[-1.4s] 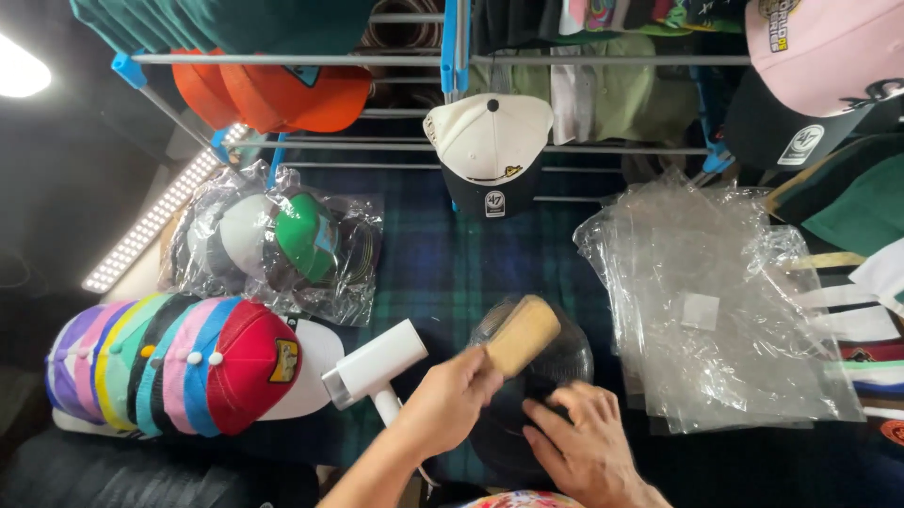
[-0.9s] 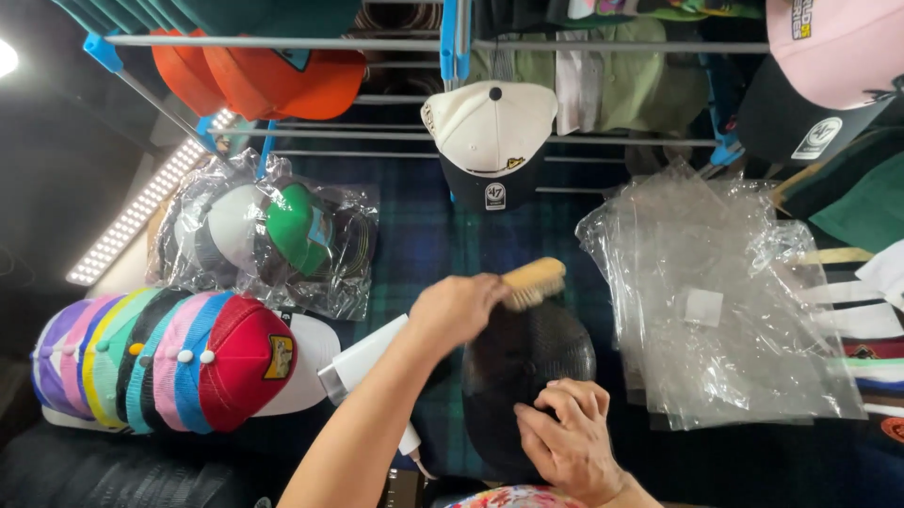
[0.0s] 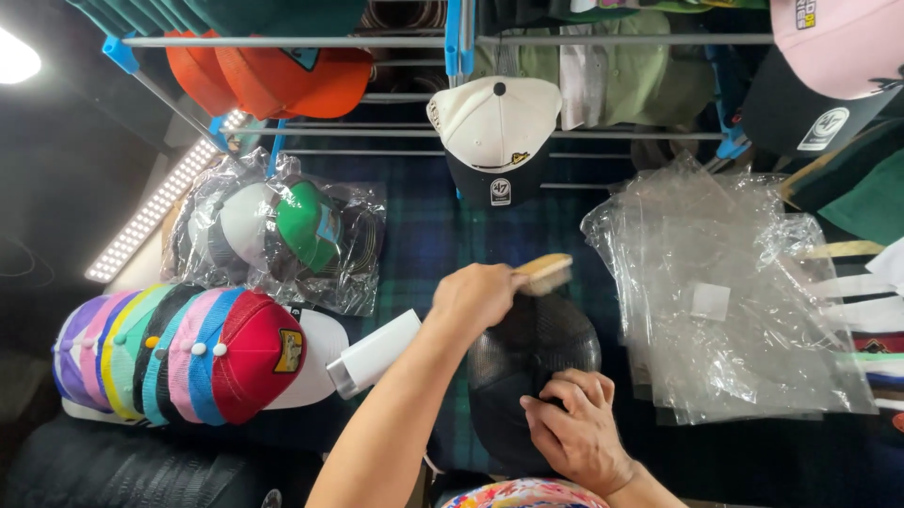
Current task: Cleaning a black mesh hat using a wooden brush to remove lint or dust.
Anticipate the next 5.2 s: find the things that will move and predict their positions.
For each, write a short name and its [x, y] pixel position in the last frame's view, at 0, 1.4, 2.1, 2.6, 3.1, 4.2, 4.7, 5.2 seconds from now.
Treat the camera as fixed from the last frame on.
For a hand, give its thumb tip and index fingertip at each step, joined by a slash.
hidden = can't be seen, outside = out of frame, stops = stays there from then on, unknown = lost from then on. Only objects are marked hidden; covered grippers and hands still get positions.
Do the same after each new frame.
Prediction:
wooden brush: [540, 274] [453, 387] [509, 347] [480, 293] [513, 269] [537, 277] [519, 291] [489, 285]
left hand: [505, 289]/[505, 288] [442, 424]/[455, 443] [482, 384]/[471, 375] [459, 316]/[440, 331] [499, 265]/[476, 282] [514, 271]/[489, 296] [495, 299]/[460, 314] [475, 285]/[453, 306]
right hand: [527, 410]/[523, 403] [550, 362]/[550, 324] [562, 363]/[563, 334] [558, 374]/[559, 365] [524, 414]/[522, 415] [523, 418]/[520, 416] stops

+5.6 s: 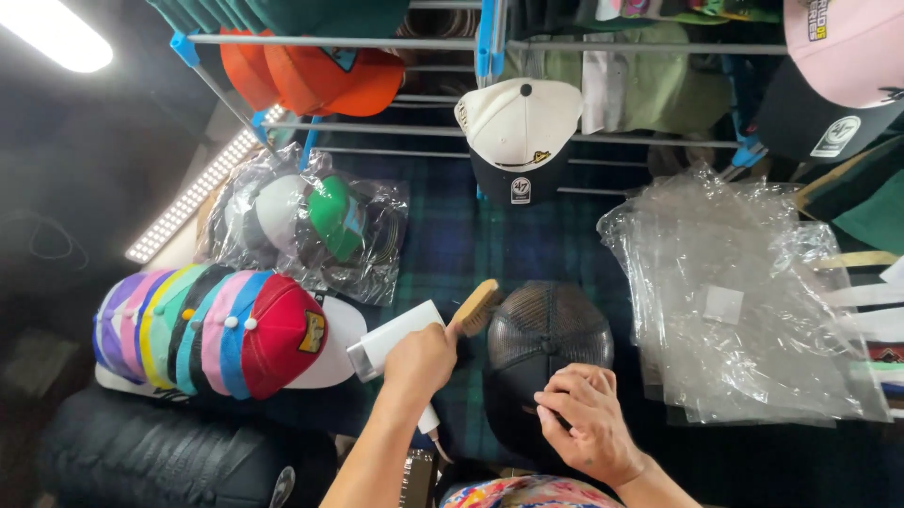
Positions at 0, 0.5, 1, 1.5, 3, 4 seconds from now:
wooden brush: [473, 309] [465, 368] [540, 306] [543, 338] [636, 333] [625, 447]
left hand: [454, 323]/[438, 351] [454, 410]/[454, 439] [515, 325]/[481, 339] [541, 394]/[543, 402] [508, 422]/[498, 405] [491, 418]/[493, 427]
right hand: [541, 407]/[537, 402] [544, 408]/[539, 402] [541, 410]/[540, 404] [542, 398]/[540, 370] [649, 381]/[663, 382] [647, 489]/[663, 484]

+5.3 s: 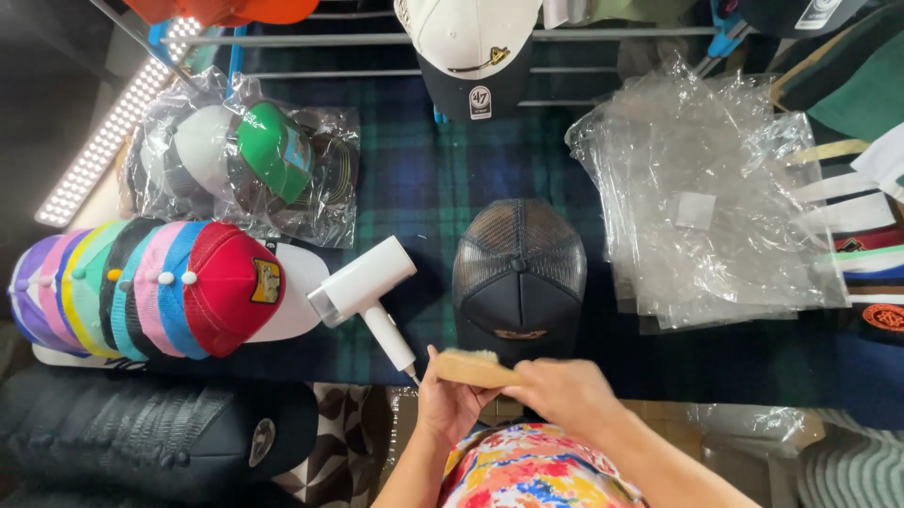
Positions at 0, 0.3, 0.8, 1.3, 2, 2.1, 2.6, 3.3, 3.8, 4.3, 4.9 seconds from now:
wooden brush: [476, 370] [635, 350] [597, 368] [614, 343] [574, 275] [605, 285] [583, 296] [591, 238] [597, 271] [558, 228] [572, 212]
left hand: [429, 346]/[484, 352] [470, 351]/[467, 358] [473, 356]/[471, 361] [475, 352]/[473, 359] [474, 351]/[470, 358] [474, 350]/[471, 357] [469, 347]/[441, 325] [535, 339]/[564, 313] [545, 333]/[568, 314] [556, 328]/[569, 315] [554, 329]/[568, 316]
right hand: [508, 393]/[520, 388] [657, 390]/[673, 384] [631, 400]/[639, 392] [640, 385]/[660, 384] [588, 326]/[599, 344] [618, 314]/[607, 346] [600, 343]/[598, 345] [614, 267]/[611, 300] [618, 318]/[617, 300] [591, 274]/[597, 247] [601, 233]/[606, 233]

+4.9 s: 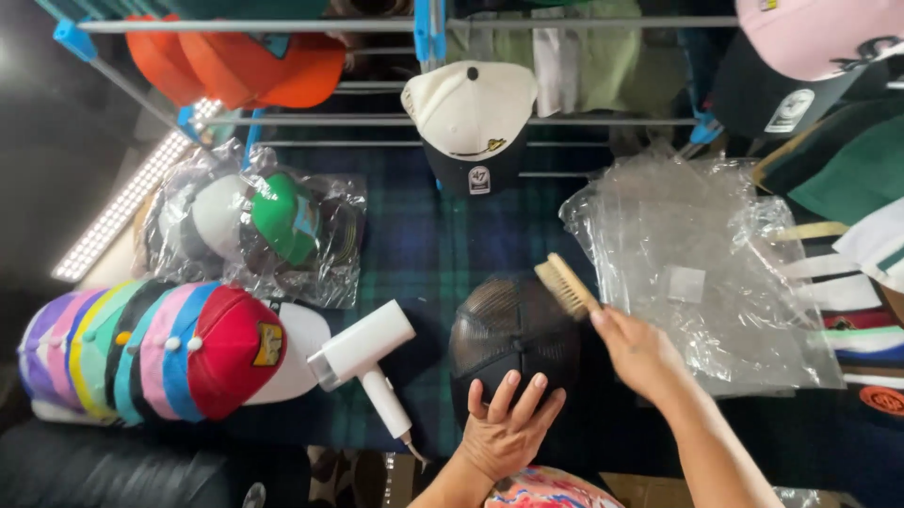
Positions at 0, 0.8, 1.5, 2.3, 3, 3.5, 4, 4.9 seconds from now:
wooden brush: [568, 288] [604, 358] [498, 278] [523, 297] [535, 295] [550, 305] [530, 311] [443, 361]
left hand: [551, 406]/[564, 396] [543, 417]/[566, 394] [472, 296]/[464, 287] [491, 306]/[489, 311] [509, 304]/[477, 313] [529, 311]/[494, 326] [507, 330]/[475, 341] [434, 401]/[445, 423]
right hand: [596, 312]/[602, 308] [622, 398]/[615, 398] [506, 407]/[501, 398] stops

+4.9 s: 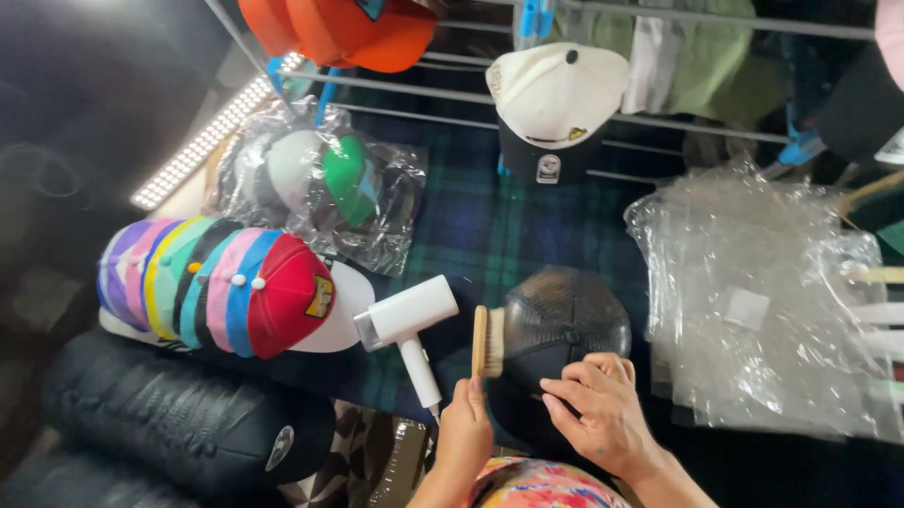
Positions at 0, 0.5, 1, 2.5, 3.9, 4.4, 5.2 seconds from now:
wooden brush: [486, 344] [507, 342] [615, 265] [500, 419] [569, 441] [544, 402] [603, 344]
left hand: [473, 381]/[480, 404] [532, 386]/[528, 395] [519, 407]/[504, 388] [459, 385]/[506, 396] [501, 399]/[497, 407] [500, 402]/[498, 403] [521, 400]/[497, 366]
right hand: [548, 395]/[542, 386] [539, 411]/[541, 359] [652, 280]/[653, 291] [533, 456]/[538, 437] [609, 471]/[609, 461] [591, 438]/[596, 420] [631, 399]/[621, 372]

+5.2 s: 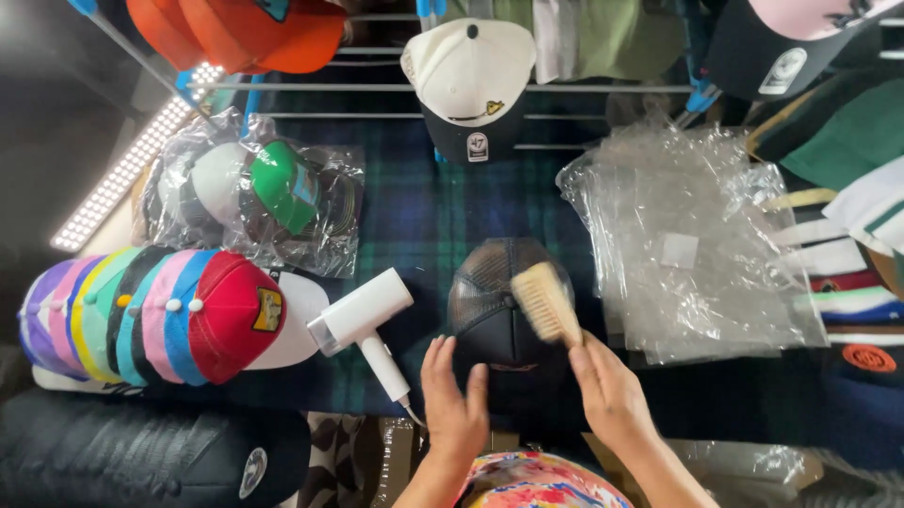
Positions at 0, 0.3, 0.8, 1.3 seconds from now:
wooden brush: [548, 305] [594, 314] [596, 301] [526, 272]
left hand: [477, 370]/[450, 341] [531, 364]/[512, 334] stops
right hand: [577, 352]/[569, 329] [606, 361]/[590, 368] [613, 340]/[603, 353] [560, 303]/[567, 314]

